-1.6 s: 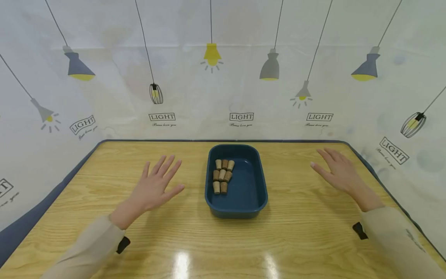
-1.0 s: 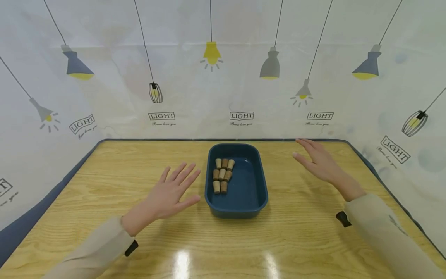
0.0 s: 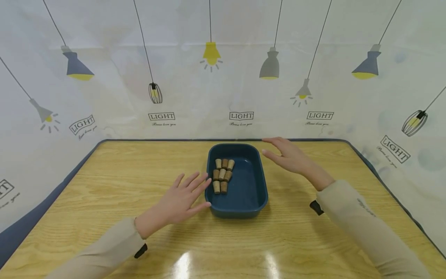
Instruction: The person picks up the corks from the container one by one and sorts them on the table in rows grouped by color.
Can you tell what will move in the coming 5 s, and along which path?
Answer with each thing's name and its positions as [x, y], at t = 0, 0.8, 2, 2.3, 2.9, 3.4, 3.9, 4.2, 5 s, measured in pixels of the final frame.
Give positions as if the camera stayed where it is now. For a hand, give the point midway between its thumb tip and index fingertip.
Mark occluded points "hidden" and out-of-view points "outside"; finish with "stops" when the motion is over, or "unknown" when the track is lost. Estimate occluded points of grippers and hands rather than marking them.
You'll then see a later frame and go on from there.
light tan cork: [231, 164] [231, 164] [231, 164] [231, 164] [231, 164] [231, 164] [231, 163] [231, 160] [240, 155]

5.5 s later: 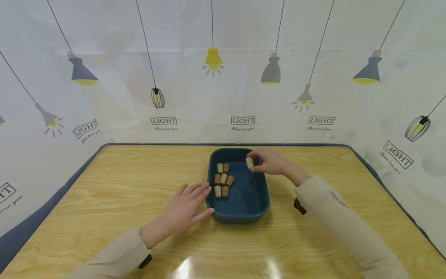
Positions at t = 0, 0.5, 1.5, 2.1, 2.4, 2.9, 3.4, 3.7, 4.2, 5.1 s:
light tan cork: [249, 163] [261, 161] [272, 170] stops
right hand: [248, 162] [258, 161] [270, 168] [272, 170] [273, 168] [271, 167] [272, 167] [273, 166] [267, 157] [229, 150]

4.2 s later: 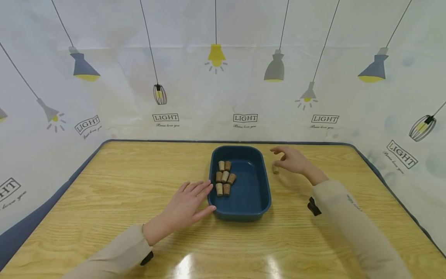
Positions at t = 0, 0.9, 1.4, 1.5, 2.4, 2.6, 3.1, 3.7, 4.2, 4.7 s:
light tan cork: [225, 176] [225, 176] [225, 176] [225, 176] [225, 176] [225, 176] [225, 176] [226, 176] [226, 168] [227, 162]
right hand: [269, 156] [232, 148] [223, 153] [224, 155] [226, 170] [226, 171] [227, 174] [226, 173] [226, 166] [227, 161]

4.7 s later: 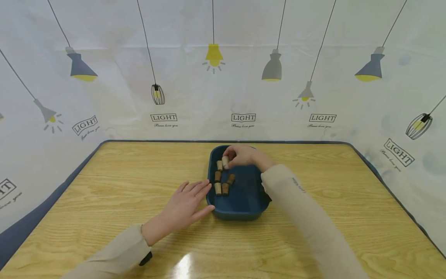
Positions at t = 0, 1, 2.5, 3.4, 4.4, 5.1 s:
light tan cork: [226, 162] [248, 163] [290, 168] [291, 174] [288, 168] [286, 167]
right hand: [225, 160] [246, 163] [287, 167] [288, 171] [286, 166] [285, 165]

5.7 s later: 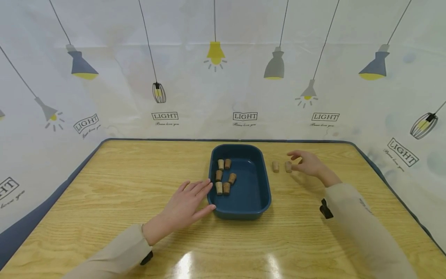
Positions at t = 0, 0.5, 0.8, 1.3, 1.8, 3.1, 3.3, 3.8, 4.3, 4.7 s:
right hand: [286, 159] [272, 161] [266, 164] [253, 165] [240, 158] [229, 149] [227, 151] [222, 156] [222, 160] [222, 162]

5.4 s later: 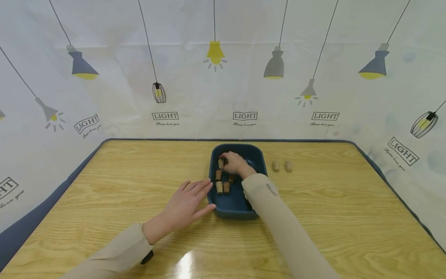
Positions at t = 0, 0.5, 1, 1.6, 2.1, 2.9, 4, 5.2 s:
light tan cork: [221, 164] [221, 160] [224, 154] [231, 151] [242, 156] [273, 161] [306, 173] [305, 166]
right hand: [221, 162] [220, 159] [223, 153] [230, 150] [241, 155] [270, 160] [302, 170] [301, 164]

